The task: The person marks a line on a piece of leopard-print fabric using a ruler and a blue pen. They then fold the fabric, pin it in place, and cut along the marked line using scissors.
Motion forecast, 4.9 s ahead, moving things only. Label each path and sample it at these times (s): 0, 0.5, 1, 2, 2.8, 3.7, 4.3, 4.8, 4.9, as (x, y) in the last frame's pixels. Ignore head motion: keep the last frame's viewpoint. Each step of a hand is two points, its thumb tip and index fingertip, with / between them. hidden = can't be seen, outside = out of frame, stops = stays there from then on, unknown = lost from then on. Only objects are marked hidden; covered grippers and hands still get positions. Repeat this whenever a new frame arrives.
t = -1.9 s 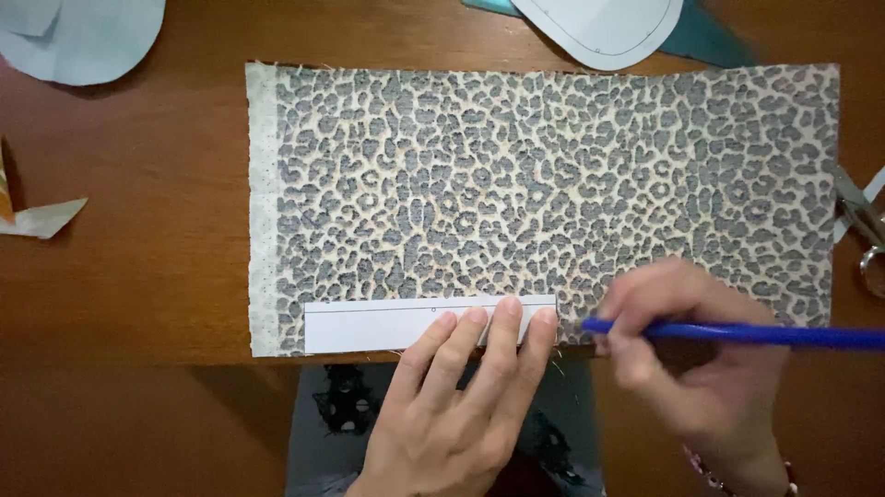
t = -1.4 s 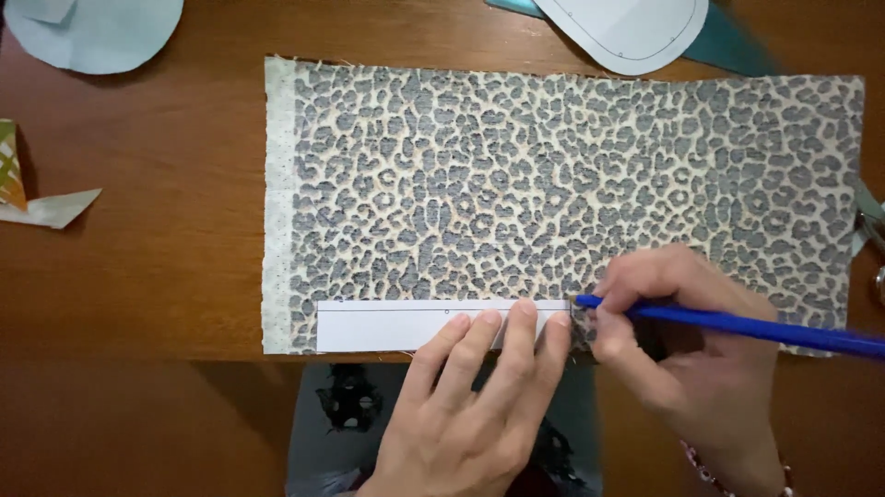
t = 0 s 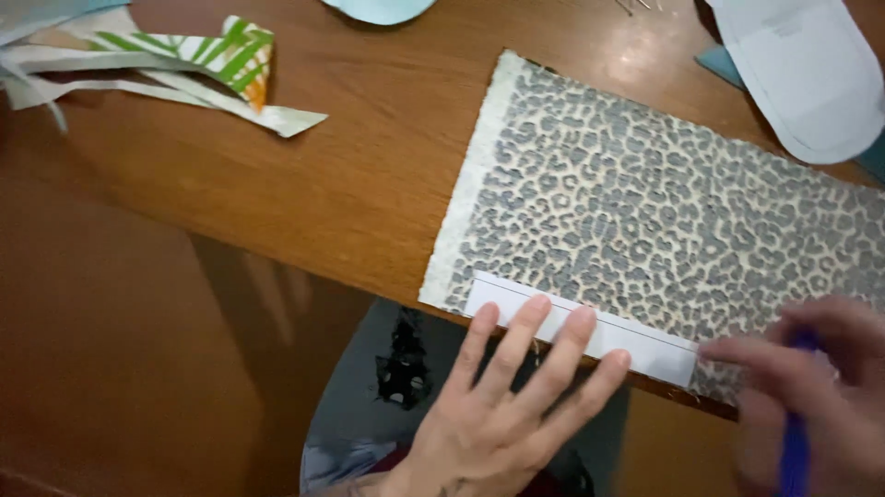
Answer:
blue pen: (798, 414) (612, 286) (584, 288) (577, 314) (602, 294) (602, 308) (737, 316) (741, 295) outside
white paper strip template: (581, 329) (545, 308) (535, 302) (520, 291) (532, 301) (526, 299) (579, 320) (578, 294) (668, 226)
left hand: (604, 416)/(624, 352) (560, 397)/(596, 352) (555, 397)/(593, 354) (555, 407)/(589, 358) (568, 397)/(598, 348) (563, 399)/(595, 353) (552, 397)/(594, 338) (638, 455)/(647, 434) (633, 461)/(644, 446)
right hand: (767, 356)/(713, 347) (511, 282)/(512, 290) (495, 285)/(494, 282) (483, 310)/(480, 314) (511, 283)/(508, 279) (508, 281)/(501, 279) (628, 341)/(655, 316) (685, 346)/(756, 360) (810, 301)/(817, 294)

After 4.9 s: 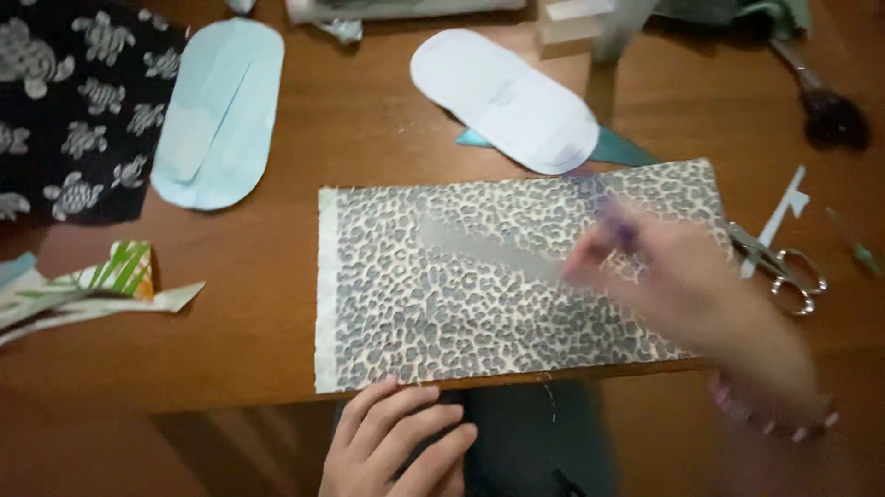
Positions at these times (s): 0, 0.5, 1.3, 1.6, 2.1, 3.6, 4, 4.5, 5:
blue pen: (615, 224) (689, 55) (782, 20) (633, 250) (544, 295) (644, 246) (637, 266) (632, 288) (627, 298)
white paper strip template: (505, 253) (678, 77) (669, 96) stops
blue transparent triangle ruler: (618, 149) (618, 149) (630, 22) (448, 338) (442, 364) (452, 365) stops
left hand: (467, 445)/(478, 430) (503, 460)/(505, 438) (511, 465)/(510, 449) (530, 487)/(518, 476) (459, 408)/(477, 378) (466, 411)/(470, 365) (484, 419)/(475, 362) (475, 409)/(477, 359) (469, 406)/(472, 359)
right hand: (567, 275)/(573, 268) (649, 148)/(676, 123) (720, 71)/(746, 60) (595, 328)/(581, 303) (535, 357)/(542, 344) (614, 247)/(617, 297) (619, 265)/(598, 286) (550, 321)/(552, 318) (549, 328)/(550, 324)

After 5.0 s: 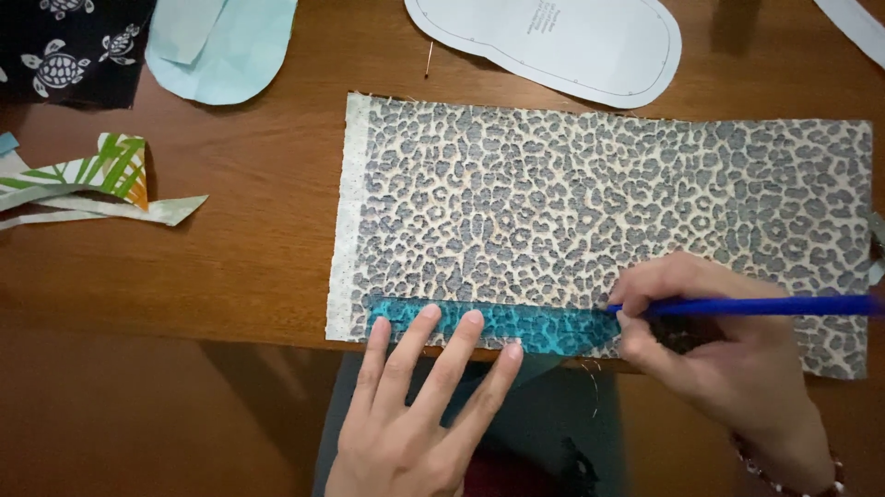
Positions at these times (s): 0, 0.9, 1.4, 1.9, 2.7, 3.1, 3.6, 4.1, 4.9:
blue pen: (747, 306) (723, 302) (727, 290) (690, 300) (425, 311) (485, 329) (710, 299) (694, 314) (800, 221)
blue transparent triangle ruler: (491, 334) (499, 336) (497, 333) (499, 336) (412, 318) (423, 317) (497, 336) stops
left hand: (508, 404)/(519, 346) (493, 399)/(511, 349) (489, 396)/(511, 348) (488, 395)/(503, 349) (465, 398)/(500, 362) (469, 408)/(509, 357) (486, 407)/(508, 356) (490, 404)/(506, 355) (478, 431)/(503, 371)
right hand: (620, 321)/(624, 317) (621, 319)/(621, 317) (628, 313)/(624, 310) (588, 328)/(584, 313) (409, 325)/(384, 314) (462, 344)/(430, 329) (623, 320)/(600, 304) (610, 335)/(588, 326) (603, 195)/(570, 174)

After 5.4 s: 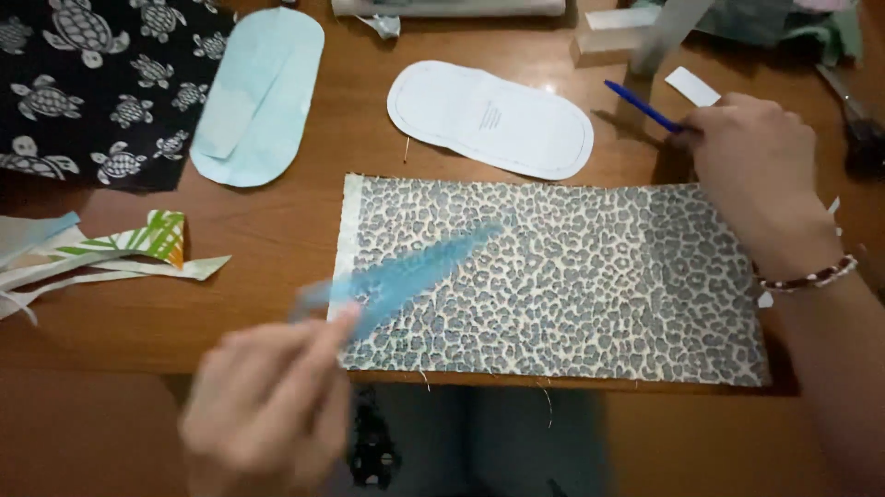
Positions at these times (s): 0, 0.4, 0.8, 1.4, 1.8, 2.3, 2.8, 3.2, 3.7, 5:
blue pen: (660, 117) (654, 115) (673, 94) stops
blue transparent triangle ruler: (387, 287) (189, 195) (210, 201) (224, 191) (188, 193) (213, 189) stops
white oval paper pattern: (489, 119) (489, 119) (500, 115) (599, 107) stops
sewing pin: hidden hidden hidden (413, 123) (413, 126) (479, 116) (640, 100) (681, 86) (678, 117) (497, 179)
left hand: (321, 337)/(347, 306) (200, 256)/(206, 191) (227, 231)/(221, 190) (247, 225)/(235, 191) (319, 200)/(299, 160) (446, 184)/(445, 151) (486, 168)/(493, 160) (442, 123)/(472, 112) (400, 74)/(420, 62) (485, 208)/(448, 184)
right hand: (690, 132)/(679, 138) (689, 126)/(682, 123) (533, 158)/(523, 115) (567, 151)/(569, 115) (420, 144)/(423, 125) (484, 113)/(484, 126) (644, 112)/(641, 104) (686, 91)/(684, 85) (686, 122)/(693, 108) (506, 192)/(503, 188)

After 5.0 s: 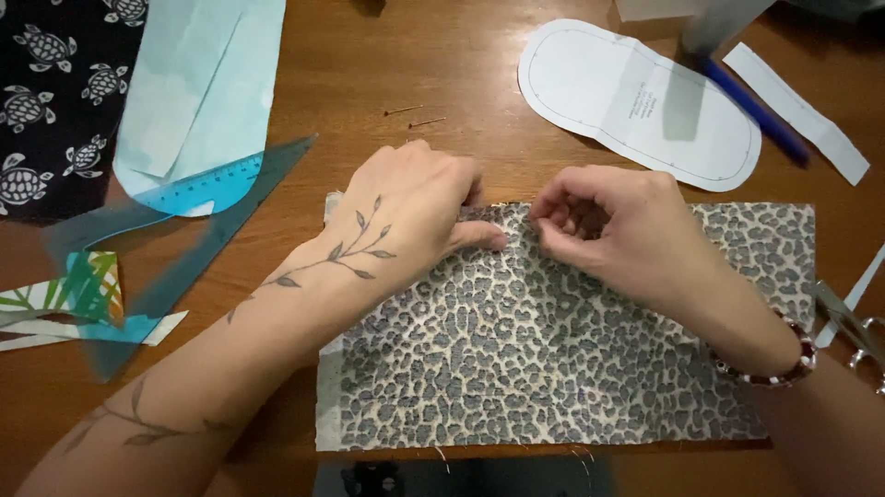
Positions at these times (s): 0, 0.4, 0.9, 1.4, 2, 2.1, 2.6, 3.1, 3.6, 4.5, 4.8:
sewing pin: (530, 224) (526, 227) (527, 223) (525, 223) (516, 234) (513, 231) hidden hidden hidden hidden hidden
sewing pin: (402, 109) (402, 109) (402, 109) (402, 109) (402, 109) (402, 109) (402, 109) (381, 100) (617, 241) (623, 250) (615, 250)
left hand: (510, 250)/(460, 216) (521, 238)/(484, 230) (495, 212)/(517, 221) (499, 215)/(512, 223) (496, 220)/(521, 222) (497, 219)/(519, 222) (523, 308)/(515, 302) (584, 390)/(566, 262) (593, 380)/(589, 270) (649, 357)/(651, 265) (611, 353)/(647, 294)
right hand: (540, 237)/(535, 232) (543, 237)/(533, 228) (539, 226)/(527, 222) (539, 217)/(605, 207) (524, 230)/(603, 214) (526, 227)/(601, 216) (481, 138)/(472, 140) (427, 104)/(382, 109) (637, 277)/(637, 268) (677, 270)/(663, 263) (675, 239)/(645, 246)

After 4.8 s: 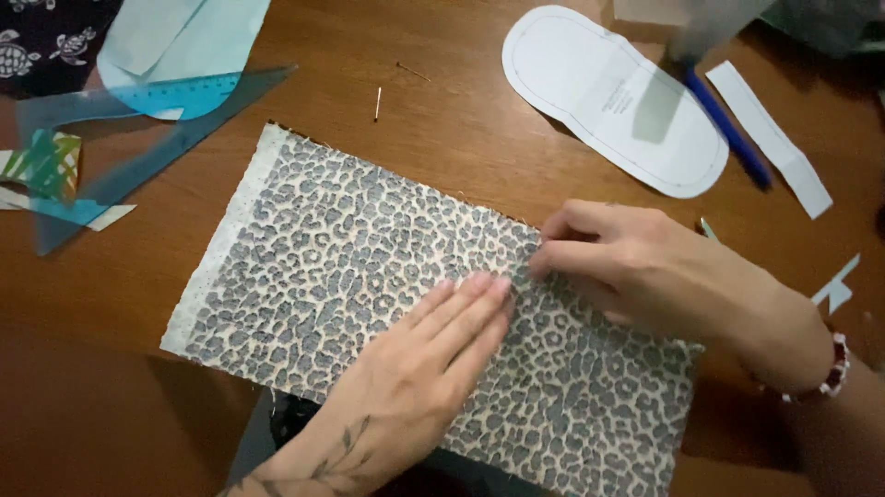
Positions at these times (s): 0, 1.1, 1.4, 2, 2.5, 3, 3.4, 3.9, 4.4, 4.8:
sewing pin: (528, 273) (514, 284) (505, 288) (507, 293) hidden hidden hidden hidden hidden hidden
sewing pin: (378, 104) (378, 104) (378, 104) (378, 104) (378, 104) (378, 104) (377, 115) (521, 282) (407, 330) (413, 328)
left hand: (460, 354)/(514, 311) (512, 376)/(520, 329) (517, 385)/(518, 334) (516, 400)/(518, 329) (504, 422)/(503, 342) (460, 481)/(464, 333) (414, 335)/(412, 234) (405, 351)/(409, 223) (414, 394)/(401, 223) (336, 348)/(320, 279)
right hand: (567, 272)/(535, 268) (555, 277)/(529, 284) (541, 277)/(513, 287) (528, 311)/(513, 266) (552, 293)/(530, 257) (347, 120)/(345, 109) (370, 116)/(375, 131) (508, 301)/(506, 274) (387, 352)/(382, 339) (391, 345)/(388, 346)

